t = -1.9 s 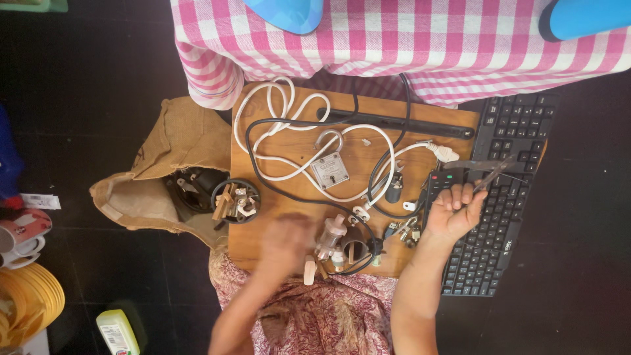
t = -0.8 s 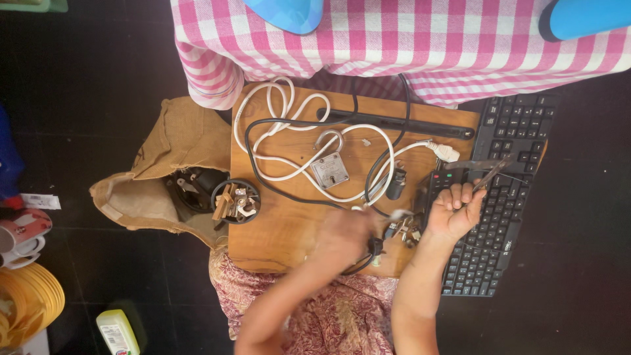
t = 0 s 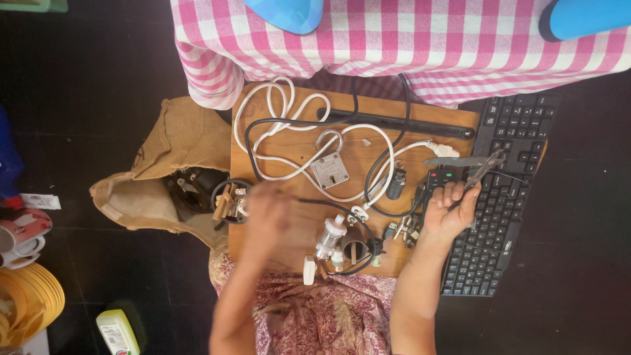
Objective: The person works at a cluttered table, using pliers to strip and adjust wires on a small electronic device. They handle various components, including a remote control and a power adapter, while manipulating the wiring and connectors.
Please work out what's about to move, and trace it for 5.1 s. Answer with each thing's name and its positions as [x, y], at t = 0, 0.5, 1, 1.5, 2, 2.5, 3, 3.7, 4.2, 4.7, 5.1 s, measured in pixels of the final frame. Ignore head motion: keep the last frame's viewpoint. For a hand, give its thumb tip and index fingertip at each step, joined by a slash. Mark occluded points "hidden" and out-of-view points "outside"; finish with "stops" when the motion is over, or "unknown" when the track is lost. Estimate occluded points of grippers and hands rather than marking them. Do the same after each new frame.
metal caliper: [478, 171] [420, 170] [381, 168] stops
white plastic pipe fitting: hidden [452, 222] [452, 222] [452, 222] [454, 222] [362, 208] [339, 186] [344, 182] stops
small metal bracket: hidden [469, 224] [469, 224] [469, 224] [469, 224] [469, 224] [472, 223] [448, 231] [428, 238] stops
left hand: [286, 205]/[284, 192] [358, 177]/[348, 158] [362, 182]/[353, 160] [358, 179]/[351, 158] [357, 179]/[352, 161] [362, 210]/[364, 189] [353, 194]/[345, 175] [353, 188]/[350, 169] stops
right hand: [478, 193]/[474, 185] [432, 195]/[431, 182] [392, 185]/[396, 174] [474, 244]/[488, 238] [449, 228]/[461, 218] [355, 213]/[366, 191] [461, 226]/[474, 222] [449, 206]/[453, 200] [438, 232]/[441, 226] [415, 221]/[414, 215] [400, 210]/[408, 206]

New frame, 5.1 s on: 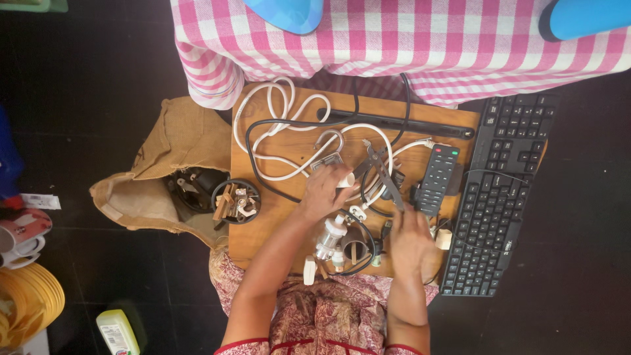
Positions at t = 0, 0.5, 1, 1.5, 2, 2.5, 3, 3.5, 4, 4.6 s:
white plastic pipe fitting: [346, 180] [346, 180] [345, 181] [346, 181] [345, 180] [346, 181] [348, 179] [307, 155] [299, 153] [299, 153]
metal bolt with fitting: hidden hidden hidden hidden hidden [413, 227] [410, 227] [404, 226] [337, 172] [338, 173]
left hand: [356, 186]/[349, 169] [356, 186]/[349, 168] [355, 188]/[349, 170] [356, 186]/[350, 169] [354, 186]/[348, 168] [355, 187]/[349, 168] [355, 185]/[352, 167] [322, 160]/[312, 144] [338, 180]/[337, 163] [339, 179]/[336, 167]
right hand: [399, 209]/[407, 205] [398, 204]/[407, 203] [404, 210]/[411, 206] [250, 219]/[251, 208] [346, 239]/[348, 223] [417, 235]/[420, 230] [410, 217]/[413, 210] [399, 227]/[408, 217] [341, 169]/[341, 165] [342, 173]/[342, 167]

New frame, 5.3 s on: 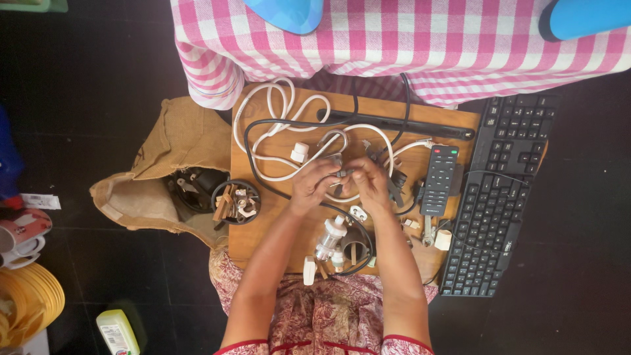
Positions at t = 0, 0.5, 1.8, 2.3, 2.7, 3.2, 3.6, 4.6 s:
right hand: [353, 172]/[348, 168] [355, 174]/[352, 163] [351, 179]/[351, 170] [352, 176]/[352, 168] [353, 181]/[351, 173] [385, 192]/[361, 170] [361, 176]/[355, 165] [350, 173]/[348, 165]

